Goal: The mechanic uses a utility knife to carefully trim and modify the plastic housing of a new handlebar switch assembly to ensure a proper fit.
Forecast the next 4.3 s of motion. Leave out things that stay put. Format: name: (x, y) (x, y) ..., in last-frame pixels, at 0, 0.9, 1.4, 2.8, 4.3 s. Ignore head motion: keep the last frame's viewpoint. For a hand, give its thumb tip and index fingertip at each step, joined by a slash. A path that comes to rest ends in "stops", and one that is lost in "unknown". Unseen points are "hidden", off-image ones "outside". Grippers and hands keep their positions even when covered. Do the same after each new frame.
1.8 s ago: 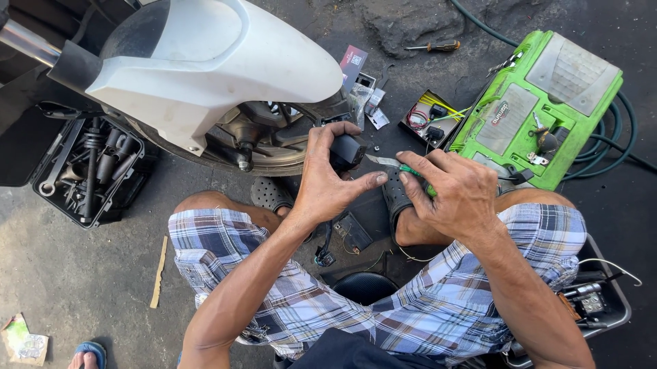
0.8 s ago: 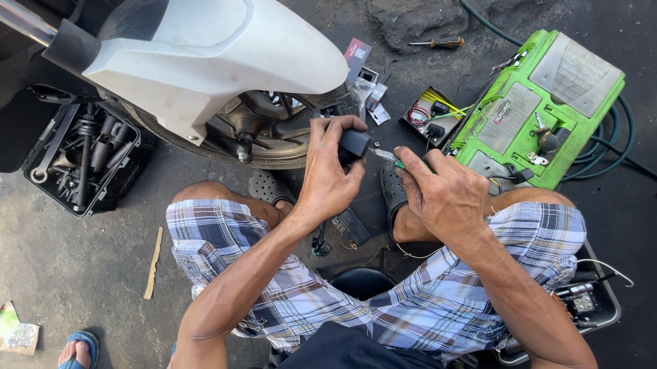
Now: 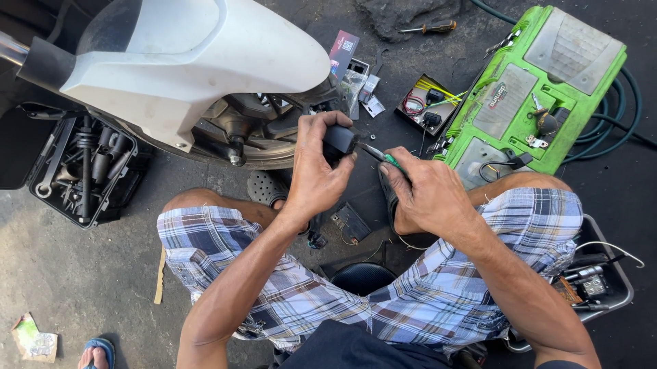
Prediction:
green utility knife: (397, 166) (394, 177) (408, 171) (404, 175) (409, 184)
left hand: (351, 151)/(347, 120) (346, 151)/(345, 127) (347, 157)/(344, 131) (354, 167)/(351, 126) (353, 163)/(352, 126)
right hand: (388, 168)/(384, 157) (387, 182)/(381, 161) (409, 182)/(391, 156) (396, 180)/(396, 158) (398, 184)/(390, 173)

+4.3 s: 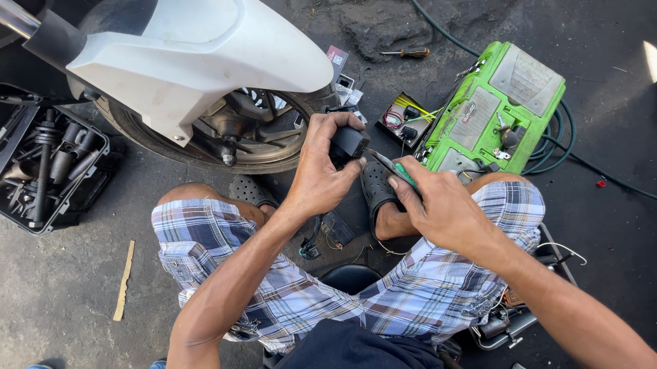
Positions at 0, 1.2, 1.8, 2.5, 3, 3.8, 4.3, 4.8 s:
black handlebar switch assembly: (348, 145) (351, 156) (353, 163) (362, 167) (362, 168) (360, 165) (358, 153) (357, 156)
green utility knife: (408, 178) (419, 182) (421, 174) (423, 182) (417, 183) (404, 188) (405, 183) (395, 182)
left hand: (359, 157)/(362, 122) (363, 171)/(363, 136) (366, 180)/(367, 146) (375, 184)/(378, 147) (375, 187)/(379, 149) (375, 181)/(377, 142) (373, 169)/(369, 132) (374, 171)/(369, 132)
right hand: (399, 178)/(389, 169) (419, 187)/(406, 171) (425, 171)/(409, 161) (406, 183)/(403, 173) (407, 184)/(407, 177) (393, 185)/(395, 188) (397, 186)/(392, 173) (389, 185)/(385, 166)

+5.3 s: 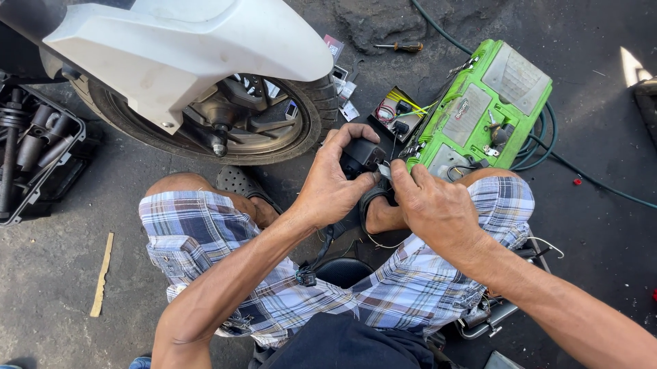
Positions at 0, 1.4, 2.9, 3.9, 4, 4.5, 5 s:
black handlebar switch assembly: (362, 158) (371, 163) (376, 168) (377, 166) (377, 163) (378, 167) (383, 174)
green utility knife: (402, 179) (406, 187) (408, 188) (416, 194) (417, 189) (417, 197) (418, 203)
left hand: (376, 173)/(377, 135) (380, 176)/(389, 140) (383, 183)/(392, 145) (387, 182)/(396, 146) (386, 181)/(393, 142) (390, 184)/(398, 148) (390, 189)/(403, 158)
right hand: (404, 186)/(396, 166) (398, 192)/(395, 179) (408, 201)/(411, 187) (407, 194)/(409, 195) (413, 193)/(411, 196) (418, 205)/(410, 179) (416, 213)/(411, 197)

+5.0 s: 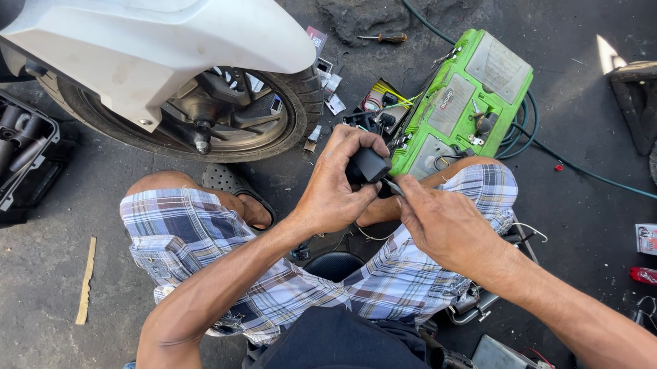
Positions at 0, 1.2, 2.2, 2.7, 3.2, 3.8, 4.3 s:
green utility knife: (403, 195) (422, 192) (419, 172) (422, 169) (408, 184) (397, 187) (397, 189)
left hand: (375, 181)/(387, 150) (368, 188)/(382, 152) (372, 188)/(378, 164) (386, 185)/(378, 151) stops
right hand: (402, 205)/(397, 189) (427, 188)/(404, 175) (412, 174)/(395, 167) (416, 172)/(402, 164) (406, 191)/(406, 180) (389, 194)/(391, 186) (387, 185)/(385, 176)

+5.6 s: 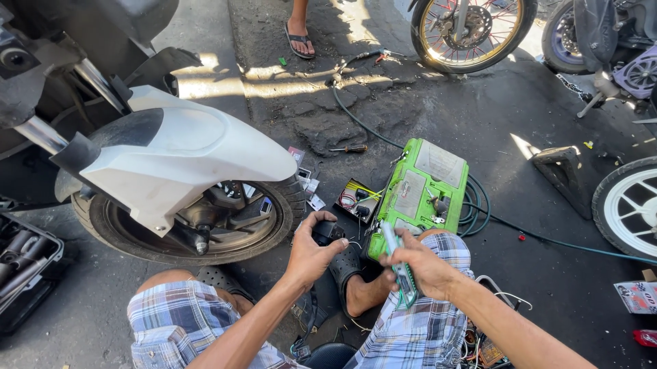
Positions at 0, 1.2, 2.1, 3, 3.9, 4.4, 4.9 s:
black handlebar switch assembly: (328, 233) (336, 244) (329, 220) (332, 228) (330, 227) (331, 227) (335, 226)
green utility knife: (398, 262) (367, 251) (399, 266) (394, 266) (429, 237) (399, 229) (388, 227)
left hand: (344, 242)/(335, 224) (349, 252)/(344, 232) (341, 231)/(332, 206) (342, 234)/(335, 216) (339, 237)/(332, 217) (339, 239)/(333, 217) (345, 228)/(338, 212)
right hand: (386, 263)/(386, 232) (346, 245)/(354, 255) (405, 279)/(396, 237) (391, 258)/(386, 230) (424, 219)/(425, 182) (396, 212)/(400, 176) (385, 196)/(372, 182)

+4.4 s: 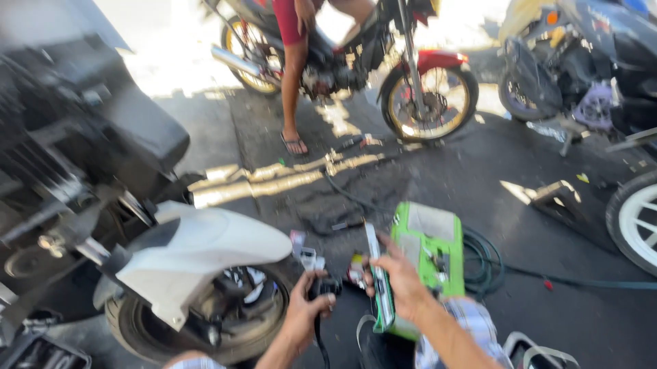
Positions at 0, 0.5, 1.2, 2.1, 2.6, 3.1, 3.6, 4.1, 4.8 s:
black handlebar switch assembly: (325, 287) (332, 287) (346, 283) (341, 266) (328, 249) (303, 244) (321, 239) (325, 236) (332, 244)
green utility knife: (379, 276) (376, 278) (392, 278) (377, 263) (357, 262) (346, 251) (376, 260) (376, 259) (387, 258)
left hand: (334, 297)/(326, 278) (341, 287)/(333, 275) (353, 290)/(348, 273) (353, 271)/(346, 244) (340, 253)/(330, 232) (314, 254)/(304, 235) (343, 252)/(324, 233) (345, 250)/(329, 232) (353, 257)/(334, 242)
right hand: (371, 260)/(371, 231) (366, 251)/(355, 241) (385, 248)/(377, 236) (368, 249)/(359, 238) (340, 264)/(328, 252) (333, 250)/(318, 245) (362, 261)/(350, 250) (363, 262)/(350, 249) (373, 270)/(355, 254)

